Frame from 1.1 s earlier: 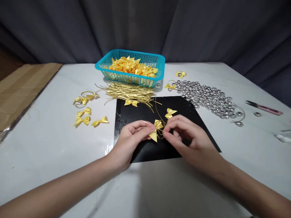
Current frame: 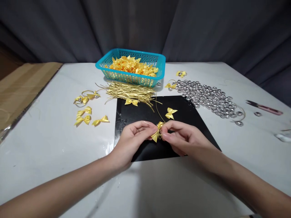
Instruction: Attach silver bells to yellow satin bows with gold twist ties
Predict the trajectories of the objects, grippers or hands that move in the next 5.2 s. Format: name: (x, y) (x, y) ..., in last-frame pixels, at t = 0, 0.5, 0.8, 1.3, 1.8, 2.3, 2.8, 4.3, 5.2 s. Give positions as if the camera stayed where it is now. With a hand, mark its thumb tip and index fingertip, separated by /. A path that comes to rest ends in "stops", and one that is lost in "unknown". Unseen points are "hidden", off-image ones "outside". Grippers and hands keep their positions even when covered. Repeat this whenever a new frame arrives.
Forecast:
yellow satin bow with gold twist tie and silver bell: (158, 131) (158, 133) (157, 133) (155, 130) (158, 129) (164, 117) (160, 116) (181, 116) (170, 113)
left hand: (158, 127)/(157, 130) (160, 128)/(159, 132) (157, 126)/(157, 131) (155, 124)/(154, 127) (161, 119)/(160, 122) (164, 117)/(161, 119) (157, 115)/(161, 117) (177, 120)/(182, 116) (165, 116)/(167, 105)
right hand: (160, 132)/(164, 138) (168, 122)/(168, 127) (159, 129)/(160, 133) (169, 121)/(168, 125) (158, 123)/(160, 128) (180, 95)/(171, 99) (177, 104)/(172, 111) (197, 110)/(188, 117) (183, 111)/(176, 120)

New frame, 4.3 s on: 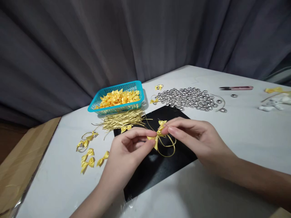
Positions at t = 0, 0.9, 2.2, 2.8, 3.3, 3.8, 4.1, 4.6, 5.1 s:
yellow satin bow with gold twist tie and silver bell: (157, 136) (151, 136) (150, 134) (155, 137) (154, 137) (149, 135) (146, 133) (156, 139) (156, 140)
left hand: (157, 140)/(158, 136) (149, 139)/(147, 129) (151, 137)/(150, 136) (155, 138)/(150, 132) (157, 141)/(151, 137) (151, 140)/(145, 134) (147, 136)/(143, 133) (156, 141)/(157, 137) (157, 140)/(158, 137)
right hand: (165, 129)/(162, 136) (158, 131)/(158, 140) (163, 130)/(163, 138) (158, 138)/(161, 146) (154, 143)/(161, 150) (162, 128)/(165, 144) (162, 130)/(166, 144) (156, 142)/(161, 152) (155, 142)/(163, 154)

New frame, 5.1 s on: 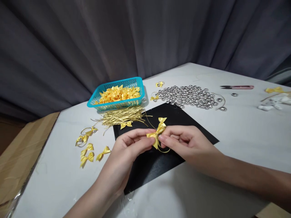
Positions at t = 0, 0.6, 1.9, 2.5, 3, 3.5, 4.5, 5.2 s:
yellow satin bow with gold twist tie and silver bell: (157, 135) (158, 138) (148, 131) (154, 137) (156, 143) (154, 147) (157, 146) (157, 141)
left hand: (158, 135)/(158, 132) (159, 133)/(159, 137) (147, 125)/(147, 127) (155, 132)/(155, 136) (158, 137)/(157, 143) (159, 140)/(158, 145) (164, 142)/(151, 135) (160, 138)/(157, 138)
right hand: (156, 137)/(163, 149) (155, 138)/(161, 150) (164, 130)/(164, 135) (165, 131)/(165, 133) (168, 131)/(163, 131) (162, 141)/(159, 144) (162, 138)/(162, 145) (159, 135)/(162, 139)

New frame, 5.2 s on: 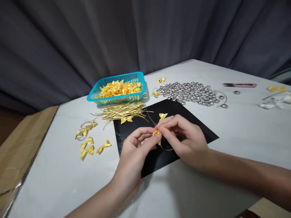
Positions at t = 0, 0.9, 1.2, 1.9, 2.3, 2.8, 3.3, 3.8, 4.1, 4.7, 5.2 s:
left hand: (162, 132)/(158, 132) (159, 129)/(146, 132) (163, 131)/(148, 133) (165, 131)/(163, 132) (162, 130)/(165, 140) (157, 130)/(162, 142) (155, 129)/(160, 142) (155, 130)/(156, 140) (159, 134)/(162, 145) (159, 134)/(161, 145) (162, 134)/(164, 144)
right hand: (161, 129)/(163, 133) (157, 126)/(158, 131) (156, 130)/(160, 130) (158, 126)/(158, 130) (160, 124)/(161, 130) (160, 124)/(160, 128) (177, 103)/(176, 107) (165, 120)/(167, 124) (155, 128)/(159, 132) (154, 133)/(161, 133) (157, 127)/(162, 134)

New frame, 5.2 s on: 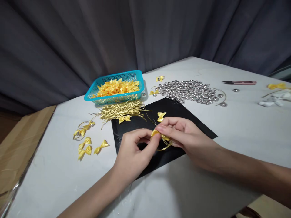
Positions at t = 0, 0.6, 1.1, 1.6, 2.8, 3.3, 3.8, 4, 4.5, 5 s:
yellow satin bow with gold twist tie and silver bell: (160, 136) (156, 134) (152, 130) (150, 129) (161, 150) (160, 149) (157, 145) (156, 144) (156, 140) (153, 137)
left hand: (160, 134)/(162, 144) (160, 133)/(163, 142) (154, 129)/(156, 137) (152, 129)/(152, 136) (160, 148)/(156, 158) (160, 146)/(155, 156) (156, 142)/(152, 152) (156, 142)/(152, 151) (158, 139)/(154, 149) (154, 133)/(151, 144)
right hand: (153, 127)/(159, 134) (154, 129)/(154, 133) (156, 131)/(154, 128) (158, 127)/(165, 130) (161, 132)/(163, 136) (157, 127)/(156, 127) (155, 137)/(154, 130) (155, 134)/(152, 129) (155, 134)/(151, 130) (166, 132)/(160, 126)

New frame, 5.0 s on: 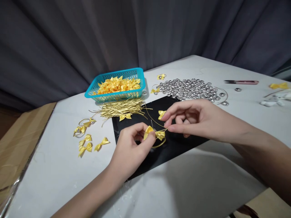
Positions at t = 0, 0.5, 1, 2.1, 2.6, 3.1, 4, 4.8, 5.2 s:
yellow satin bow with gold twist tie and silver bell: (155, 134) (156, 137) (164, 147) (164, 155) (158, 141) (153, 134) (160, 145) (163, 157) (159, 150)
left hand: (156, 131)/(153, 141) (155, 135)/(153, 144) (163, 147)/(158, 153) (163, 155)/(157, 163) (157, 141)/(154, 148) (155, 133)/(151, 140) (159, 145)/(157, 153) (163, 157)/(157, 162) (161, 147)/(153, 154)
right hand: (168, 130)/(162, 124) (160, 132)/(161, 136) (164, 134)/(161, 137) (168, 147)/(164, 148) (161, 131)/(164, 135) (169, 138)/(165, 145) (163, 132)/(165, 134) (157, 136)/(164, 141) (161, 133)/(166, 137)

